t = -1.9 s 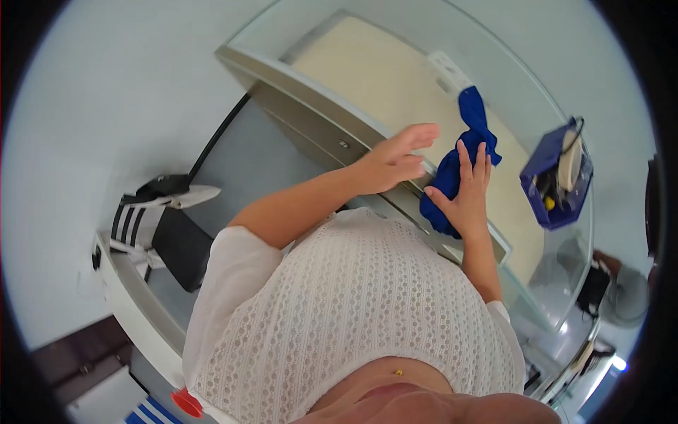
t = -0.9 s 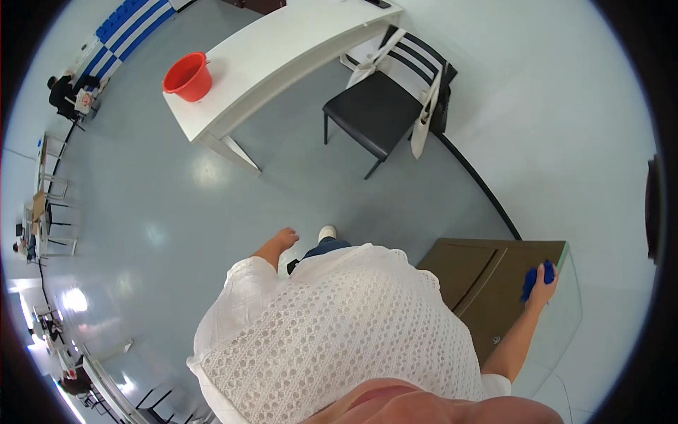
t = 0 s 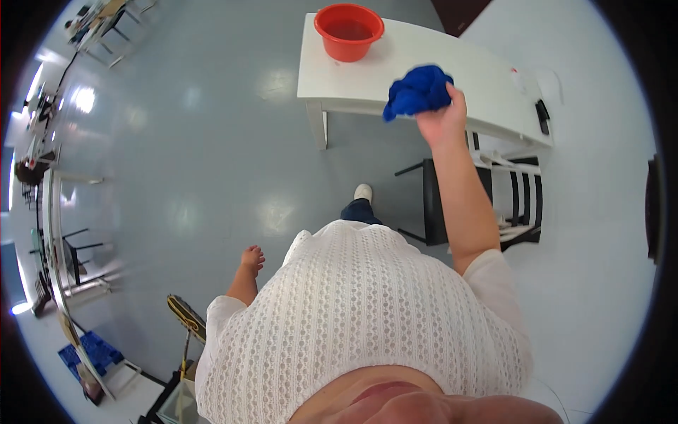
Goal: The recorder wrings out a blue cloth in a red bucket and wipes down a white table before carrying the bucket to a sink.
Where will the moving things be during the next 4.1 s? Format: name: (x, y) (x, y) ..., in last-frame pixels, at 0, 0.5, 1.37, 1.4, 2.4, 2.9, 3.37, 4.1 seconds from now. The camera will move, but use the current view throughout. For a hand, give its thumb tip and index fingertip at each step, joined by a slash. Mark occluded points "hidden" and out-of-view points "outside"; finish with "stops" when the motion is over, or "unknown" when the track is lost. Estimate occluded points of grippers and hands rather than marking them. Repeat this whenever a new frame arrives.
blue cloth: (420, 91) (347, 28) (345, 63) (343, 62) (320, 21) (315, 39) (313, 47) (328, 21)
left hand: (260, 247)/(259, 246) (297, 204)/(292, 201) (304, 72)/(303, 65) (306, 65)/(305, 58) (304, 35)/(302, 34) (305, 30)/(305, 33) (297, 32)/(298, 26) (324, 32)/(315, 28)
right hand: (448, 85)/(432, 73) (348, 14)/(357, 9) (355, 61)/(342, 58) (353, 60)/(342, 57) (328, 4)/(319, 4) (339, 25)/(329, 22) (329, 58)/(315, 56) outside/(321, 2)

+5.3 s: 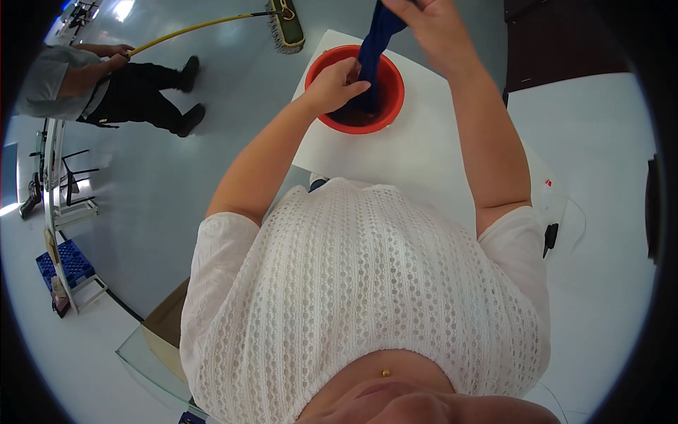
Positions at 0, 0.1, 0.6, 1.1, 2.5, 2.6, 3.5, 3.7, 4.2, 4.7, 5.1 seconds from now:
blue cloth: (373, 48) (377, 46) (347, 78) (364, 49) (361, 33) (367, 30) (380, 24) (358, 35) (388, 17) (353, 89) (355, 98)
left hand: (367, 84)/(364, 75) (361, 86)/(358, 79) (345, 40)/(349, 44) (301, 7)/(307, 10) outside outside unknown
right hand: outside outside (372, 81)/(374, 64) (422, 17)/(413, 17) outside outside (361, 34)/(354, 25) (363, 75)/(369, 56) (363, 54)/(365, 42) (367, 89)/(363, 81) (371, 83)/(366, 76)

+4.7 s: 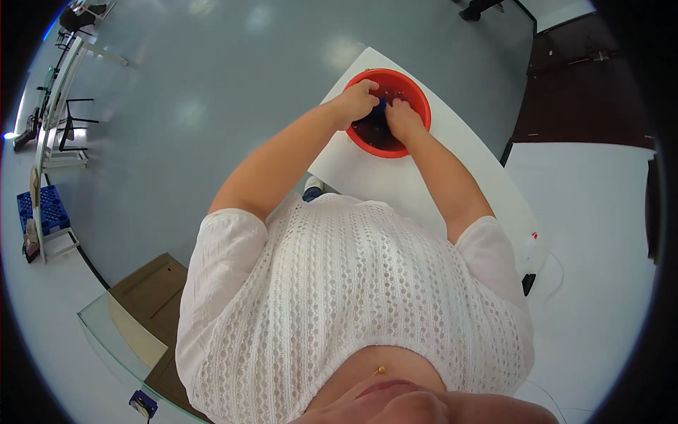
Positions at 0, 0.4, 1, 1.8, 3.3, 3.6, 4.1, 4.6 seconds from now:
blue cloth: (379, 111) (378, 120) (408, 88) (387, 119) (386, 106) (379, 105) (375, 116) (410, 81)
left hand: (377, 99)/(379, 91) (360, 79)/(365, 70) (357, 75)/(364, 71) (379, 86)/(386, 86) (380, 84)/(386, 91) (374, 84)/(374, 89) (373, 83)/(386, 93) (358, 76)/(385, 85)
right hand: (391, 114)/(388, 105) (397, 109)/(393, 101) (414, 71)/(416, 53) (395, 105)/(387, 93) (391, 83)/(395, 81) (391, 92)/(400, 90) (381, 118)/(381, 103) (423, 48)/(424, 26)

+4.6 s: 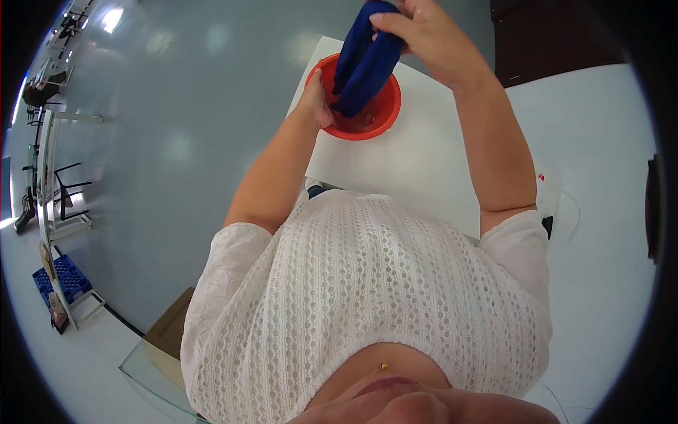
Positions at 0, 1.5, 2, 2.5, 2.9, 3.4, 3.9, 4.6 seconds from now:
blue cloth: (368, 58) (378, 52) (359, 75) (349, 90) (360, 89) (365, 82) (357, 65) (368, 89)
left hand: (318, 68)/(348, 69) (359, 74)/(356, 55) (345, 79)/(342, 50) (333, 77)/(343, 81) (349, 83)/(350, 75) (352, 99)/(365, 88) (340, 48)/(374, 68) (377, 113)/(375, 87)
right hand: (364, 22)/outside (413, 38)/(415, 22) (394, 65)/(374, 60) (357, 68)/(360, 62) (375, 64)/(375, 63) (354, 58)/(347, 57) (371, 33)/(374, 19) (364, 65)/(360, 61)

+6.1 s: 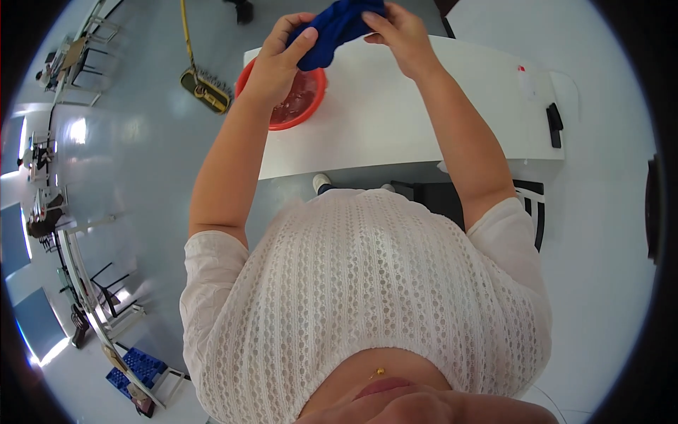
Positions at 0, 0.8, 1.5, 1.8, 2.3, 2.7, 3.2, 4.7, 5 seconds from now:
blue cloth: (336, 28) (447, 90) (436, 118) (441, 124) (466, 36) (410, 127) (413, 101) (357, 62) (305, 67)
red plastic bucket: (284, 91) (284, 91) (284, 91) (284, 91) (284, 91) (284, 91) (284, 91) (271, 120) (253, 176)
left hand: (317, 33)/(317, 20) (384, 42)/(390, 41) (418, 109)/(419, 116) (402, 101)/(389, 84) (349, 9)/outside (363, 175)/(363, 171) (361, 115)/(350, 97) (271, 179)/(262, 169) (268, 230)/(258, 225)
right hand: (365, 17)/(362, 11) (497, 108)/(491, 101) (463, 108)/(456, 99) (493, 110)/(490, 104) (546, 56)/(542, 43) (467, 159)/(464, 154) (456, 91)/(456, 79) (351, 61)/(359, 41) (290, 64)/(288, 43)

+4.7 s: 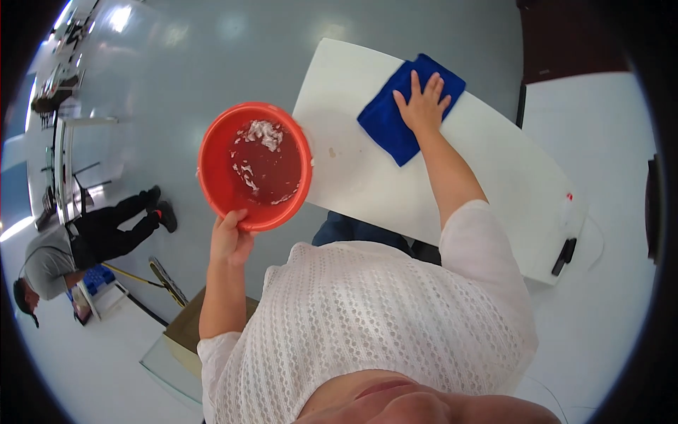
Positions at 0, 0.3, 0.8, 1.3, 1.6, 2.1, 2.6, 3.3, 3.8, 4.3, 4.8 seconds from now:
blue cloth: (408, 108) (348, 82) (307, 140) (370, 164) (447, 199) (394, 171) (424, 164) (531, 183) (445, 134) (368, 173) (350, 178)
red plastic bucket: (255, 166) (221, 211) (207, 189) (232, 129) (274, 103) (294, 95) (284, 102) stops
left hand: (244, 210)/(242, 191) (225, 254)/(219, 241) (208, 231)/(204, 219) (215, 166)/(216, 153) (249, 133)/(252, 121) (266, 121)/(270, 114) (265, 143)/(282, 148) (376, 203)/(375, 178) (381, 203)/(379, 174) (370, 186)/(354, 162) (381, 171)/(367, 146)
right hand: (405, 97)/(426, 79) (334, 68)/(345, 42) (288, 155)/(286, 126) (360, 176)/(365, 150) (444, 200)/(457, 182) (362, 177)/(381, 155) (403, 180)/(413, 154) (524, 183)/(538, 171) (437, 132)/(439, 106) (373, 166)/(360, 148) (503, 201)/(507, 183)

